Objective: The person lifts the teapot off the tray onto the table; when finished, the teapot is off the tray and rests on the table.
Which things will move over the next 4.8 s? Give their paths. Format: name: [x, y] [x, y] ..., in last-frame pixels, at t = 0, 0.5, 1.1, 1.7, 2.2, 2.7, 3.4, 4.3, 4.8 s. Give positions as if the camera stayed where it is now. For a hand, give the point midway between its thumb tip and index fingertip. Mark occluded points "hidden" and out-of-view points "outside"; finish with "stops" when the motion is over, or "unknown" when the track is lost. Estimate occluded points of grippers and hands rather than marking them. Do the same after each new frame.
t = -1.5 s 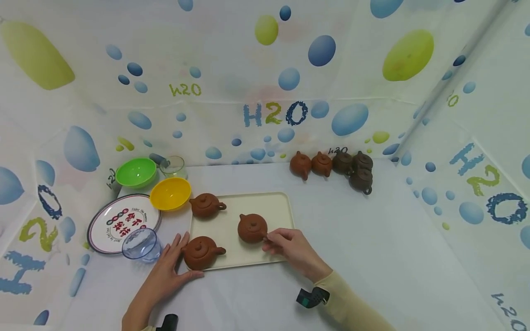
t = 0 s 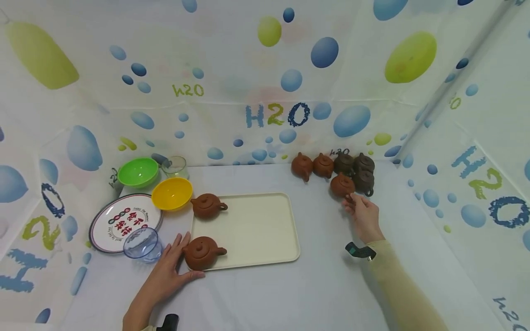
reddish-brown clay teapot: [202, 253] [202, 253] [202, 253] [202, 253] [202, 253] [202, 253] [202, 253] [203, 251] [216, 248]
right hand: [344, 194] [344, 190] [342, 188] [338, 198] [308, 205] [279, 213] [221, 246] [213, 256] [226, 256]

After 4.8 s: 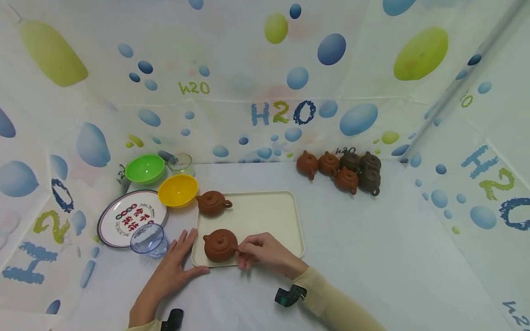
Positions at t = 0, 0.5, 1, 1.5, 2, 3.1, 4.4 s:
reddish-brown clay teapot: [220, 246] [244, 239] [275, 219] [300, 208] [319, 193] [323, 180] [323, 180]
right hand: [230, 253] [252, 249] [280, 231] [301, 221] [318, 204] [320, 189] [291, 189]

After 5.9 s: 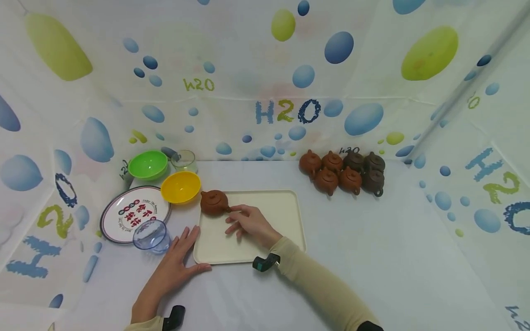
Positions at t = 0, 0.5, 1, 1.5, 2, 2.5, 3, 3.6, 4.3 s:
reddish-brown clay teapot: [214, 202] [214, 203] [218, 204] [233, 210] [253, 224] [288, 223] [333, 218] [370, 208] [369, 201]
right hand: [222, 212] [213, 212] [218, 213] [234, 221] [259, 235] [294, 235] [338, 229] [374, 219] [372, 209]

